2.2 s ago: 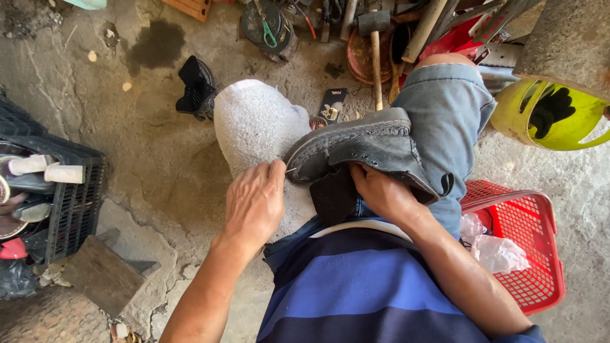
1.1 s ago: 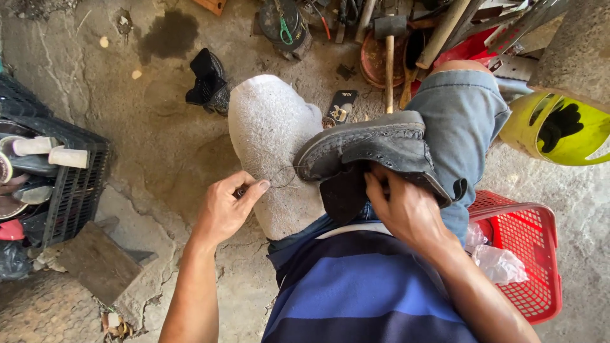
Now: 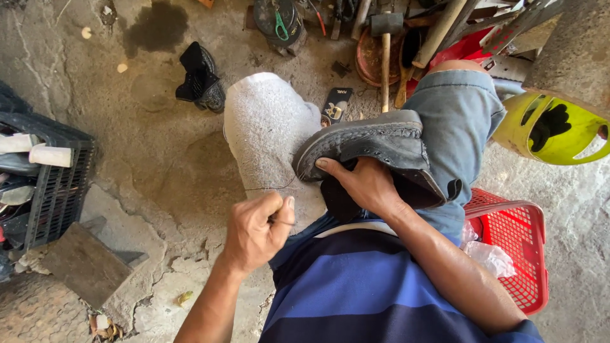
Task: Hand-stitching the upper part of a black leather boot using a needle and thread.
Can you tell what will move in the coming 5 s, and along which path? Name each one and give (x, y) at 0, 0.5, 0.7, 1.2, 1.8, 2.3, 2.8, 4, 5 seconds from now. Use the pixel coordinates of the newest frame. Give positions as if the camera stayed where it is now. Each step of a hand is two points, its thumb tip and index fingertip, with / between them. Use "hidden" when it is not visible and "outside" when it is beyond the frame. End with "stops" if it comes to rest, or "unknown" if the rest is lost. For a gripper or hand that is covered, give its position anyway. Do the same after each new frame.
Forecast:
wooden-handled stitching awl: (270, 218) (271, 212) (274, 204) (223, 216) (140, 236) (140, 228) (143, 230) (289, 193) (288, 192)
thin dark thread: (276, 188) (288, 185) (291, 183) (272, 196) (238, 177) (243, 172) (269, 169) (261, 175) (257, 175)
left hand: (292, 202)/(275, 227) (285, 197)/(278, 190) (284, 192)/(284, 190) (232, 235)/(234, 244) (139, 210)/(146, 215) (139, 198)/(142, 203) (141, 200)/(143, 202) (305, 171)/(302, 175) (300, 172)/(299, 174)
right hand: (314, 148)/(343, 158) (354, 184)/(367, 169) (372, 207)/(378, 200) (380, 226)/(388, 212) (394, 234)/(398, 226) (402, 230)/(409, 217) (449, 232)/(456, 248) (391, 220)/(378, 240) (381, 217)/(381, 218)

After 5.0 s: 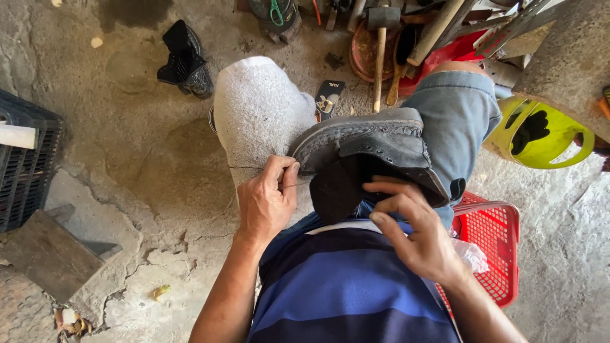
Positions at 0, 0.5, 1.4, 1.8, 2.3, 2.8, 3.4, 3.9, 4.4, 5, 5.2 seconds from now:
black leather boot: (371, 152) (370, 153) (373, 161) (362, 178) (356, 171) (344, 163) (349, 179) (352, 187) (351, 178) (333, 153) (334, 150)
wooden-handled stitching awl: (280, 187) (288, 186) (275, 213) (256, 230) (247, 226) (232, 227) (271, 241) (284, 247) (266, 242) (232, 189) (227, 179)
left hand: (294, 166)/(293, 168) (298, 163)/(297, 170) (288, 193)/(283, 176) (273, 209)/(269, 194) (263, 205)/(258, 190) (249, 203)/(244, 190) (282, 223)/(272, 212) (295, 233)/(284, 221) (283, 231)/(273, 217) (252, 169)/(246, 157) (247, 160)/(242, 146)
right hand: (377, 216)/(376, 217) (372, 216)/(375, 217) (293, 178)/(306, 175) (262, 210)/(301, 200) (256, 201)/(285, 185) (255, 183)/(281, 173) (301, 200)/(304, 201) (315, 215)/(314, 201) (309, 210)/(307, 199) (266, 163)/(279, 160) (272, 158)/(278, 152)

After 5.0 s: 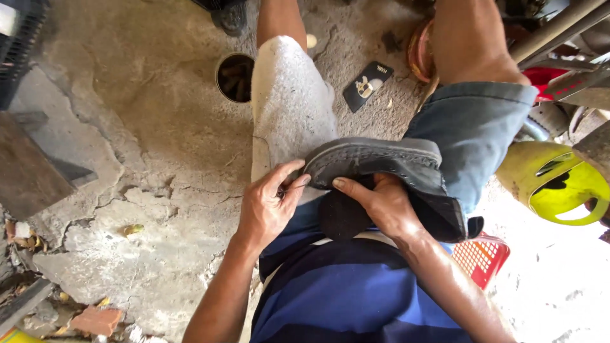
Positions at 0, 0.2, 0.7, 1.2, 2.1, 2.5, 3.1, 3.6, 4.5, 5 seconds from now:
black leather boot: (386, 173) (387, 165) (396, 171) (399, 175) (398, 175) (398, 177) (402, 183) (395, 184) stops
wooden-handled stitching awl: (281, 191) (281, 181) (302, 182) (320, 183) (306, 193) (301, 182) (279, 192) stops
thin dark thread: (267, 151) (267, 151) (267, 151) (267, 151) (267, 151) (267, 151) (267, 151) (267, 151) (267, 151) (297, 163)
left hand: (310, 176)/(307, 162) (310, 168)/(309, 151) (288, 197)/(295, 168) (303, 212)/(323, 179) (307, 205)/(331, 166) (308, 194)/(329, 171) (380, 222)/(375, 182) (361, 226)/(356, 188) (333, 206)/(335, 193) (332, 205)/(334, 192)
right hand: (324, 173)/(332, 167) (334, 170)/(336, 161) (348, 178)/(351, 163) (352, 178)/(355, 161) (352, 176)/(350, 161) (376, 188)/(372, 175) (410, 256)/(408, 246) (377, 219)/(394, 194) (385, 208)/(388, 205) (380, 215)/(379, 208)

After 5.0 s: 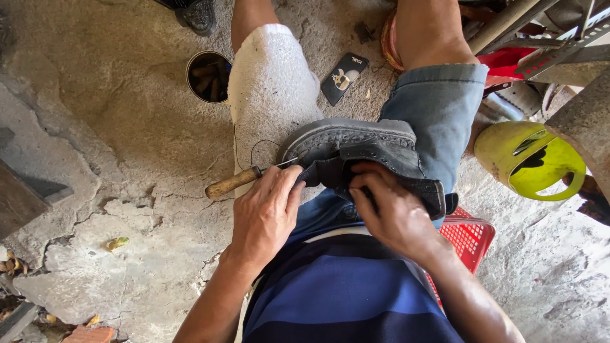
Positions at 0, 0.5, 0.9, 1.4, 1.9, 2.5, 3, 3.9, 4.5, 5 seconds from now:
black leather boot: (363, 156) (365, 156) (366, 160) (368, 161) (355, 160) (357, 156) (356, 154) (357, 147) (364, 138) (362, 143)
wooden-handled stitching awl: (246, 177) (246, 177) (246, 177) (246, 177) (246, 177) (246, 177) (246, 177) (260, 161) (271, 144) (268, 149)
thin dark thread: (259, 143) (262, 150) (264, 150) (267, 152) (260, 152) (235, 135) (235, 135) (235, 135) hidden hidden
left hand: (302, 184)/(302, 171) (302, 182)/(302, 168) (302, 179)/(299, 168) (303, 179)/(300, 169) (305, 187)/(298, 168) (296, 187)/(299, 168) (314, 205)/(319, 188) (271, 162)/(282, 157) (278, 145)/(284, 143) (286, 144)/(277, 151)
right hand: (351, 189)/(350, 184) (396, 198)/(386, 198) (502, 311)/(482, 307) (498, 310)/(488, 314) (415, 221)/(413, 209) (362, 181)/(361, 163) (385, 200)/(372, 204) (321, 128)/(310, 139) (327, 116)/(312, 123) (313, 120)/(318, 122)

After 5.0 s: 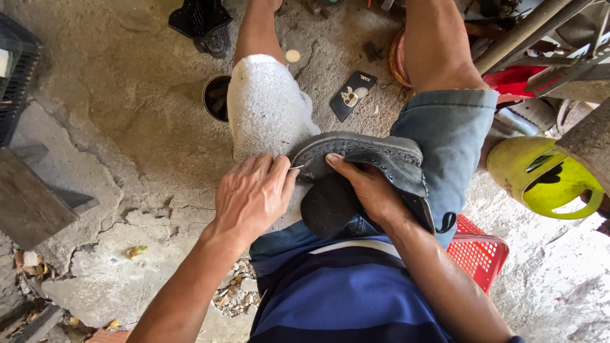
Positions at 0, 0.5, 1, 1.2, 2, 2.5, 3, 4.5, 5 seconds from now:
wooden-handled stitching awl: (275, 172) (262, 172) (261, 178) (264, 184) (271, 178) (195, 182) (241, 175) (263, 197) (270, 189)
thin dark thread: hidden hidden (278, 164) (280, 171) (288, 167) (257, 168) (274, 165) (277, 175) (282, 160)
left hand: (292, 169)/(284, 174) (292, 171)/(251, 178) (273, 180)/(255, 182) (282, 184)/(283, 177) (282, 168)/(285, 164) (194, 163)/(195, 163) (259, 161)/(261, 158) (273, 193)/(261, 174) (283, 184)/(277, 184)
right hand: (318, 147)/(324, 145) (319, 139)/(322, 143) (310, 139)/(325, 150) (311, 135)/(324, 148) (317, 134)/(325, 148) (319, 154)/(334, 150) (428, 262)/(421, 251) (348, 188)/(358, 170) (398, 241)/(402, 237)

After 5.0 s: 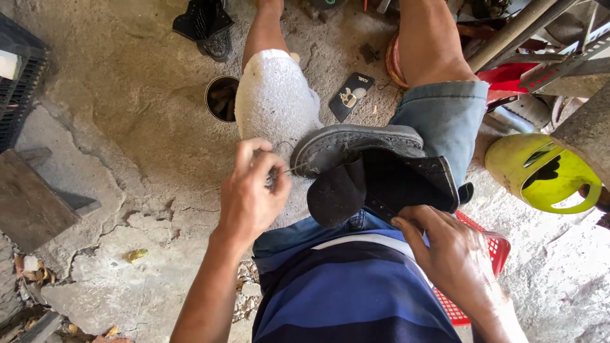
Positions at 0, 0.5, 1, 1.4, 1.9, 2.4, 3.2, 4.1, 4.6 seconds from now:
wooden-handled stitching awl: (272, 177) (120, 235) (275, 180) (281, 190) (273, 187) (286, 190) (289, 186) (292, 187) (287, 180)
thin dark thread: (283, 150) (257, 179) (246, 171) (251, 164) (259, 173) stops
left hand: (285, 171)/(279, 170) (148, 219)/(154, 223) (287, 171)/(291, 165) (294, 171)/(298, 167) (292, 178)/(289, 161) (283, 207)/(290, 181) (281, 207)/(295, 177) (286, 194)/(308, 160) (294, 192)/(313, 163)
right hand: (398, 224)/(402, 220) (511, 236)/(526, 219) (368, 192)/(378, 199) (404, 198)/(399, 211) (374, 173)/(375, 152) (323, 160)/(319, 144) (319, 160)/(320, 150) (318, 156)/(323, 147) (321, 165)/(331, 156)

